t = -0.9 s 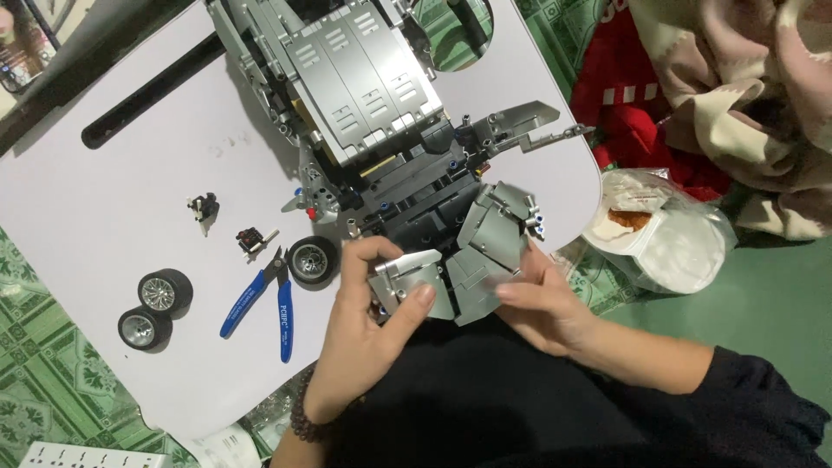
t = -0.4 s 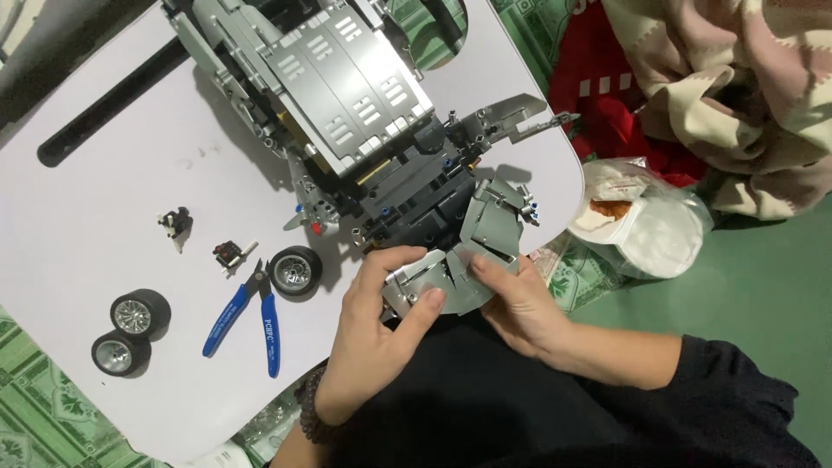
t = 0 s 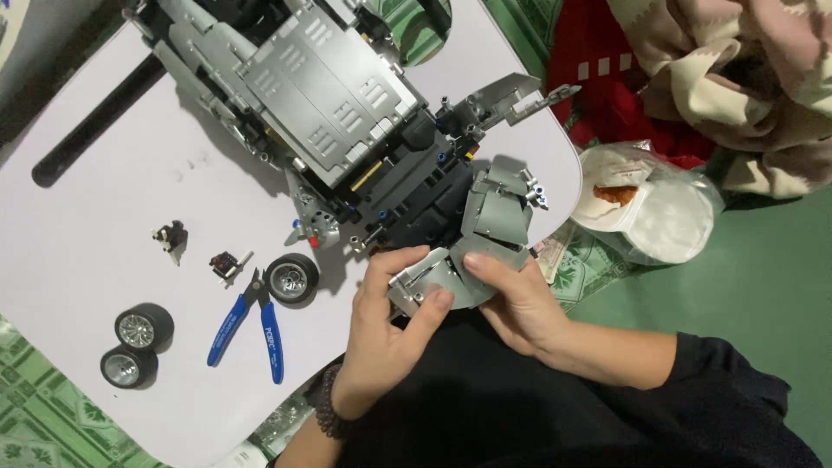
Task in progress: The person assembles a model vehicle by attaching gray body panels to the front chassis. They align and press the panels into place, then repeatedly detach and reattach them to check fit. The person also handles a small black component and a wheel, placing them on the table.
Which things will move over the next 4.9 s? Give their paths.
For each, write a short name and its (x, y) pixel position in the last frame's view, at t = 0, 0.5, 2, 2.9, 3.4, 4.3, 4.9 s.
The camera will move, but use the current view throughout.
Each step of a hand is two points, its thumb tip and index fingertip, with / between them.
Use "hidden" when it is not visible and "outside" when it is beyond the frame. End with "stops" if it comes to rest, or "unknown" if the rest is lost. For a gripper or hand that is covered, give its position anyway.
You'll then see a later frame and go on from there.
left hand: (441, 293)/(423, 254) (445, 289)/(432, 248) (428, 272)/(433, 241) (476, 307)/(442, 230) (473, 314)/(428, 249) (402, 279)/(403, 239) (394, 275)/(385, 238)
right hand: (468, 260)/(464, 232) (470, 254)/(466, 235) (476, 253)/(459, 228) (495, 253)/(467, 222) (505, 287)/(466, 239) (482, 286)/(473, 233) (482, 284)/(474, 238)

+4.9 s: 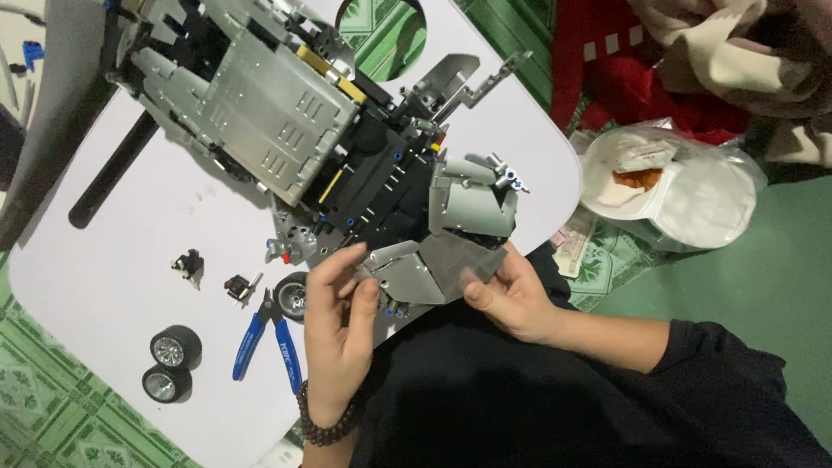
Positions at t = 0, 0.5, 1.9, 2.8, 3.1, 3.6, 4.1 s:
gray model car: (338, 159) (335, 163) (343, 159) (334, 164) (316, 159) (257, 267) outside
left hand: (370, 285)/(361, 248) (345, 300)/(334, 267) (394, 273)/(407, 274) (407, 285)/(397, 242) (432, 322)/(378, 238) outside/(237, 333) outside/(89, 396)
right hand: (469, 288)/(460, 240) (471, 284)/(468, 232) (434, 249)/(446, 217) (444, 256)/(444, 222) (472, 280)/(457, 214) (463, 308)/(538, 233) outside

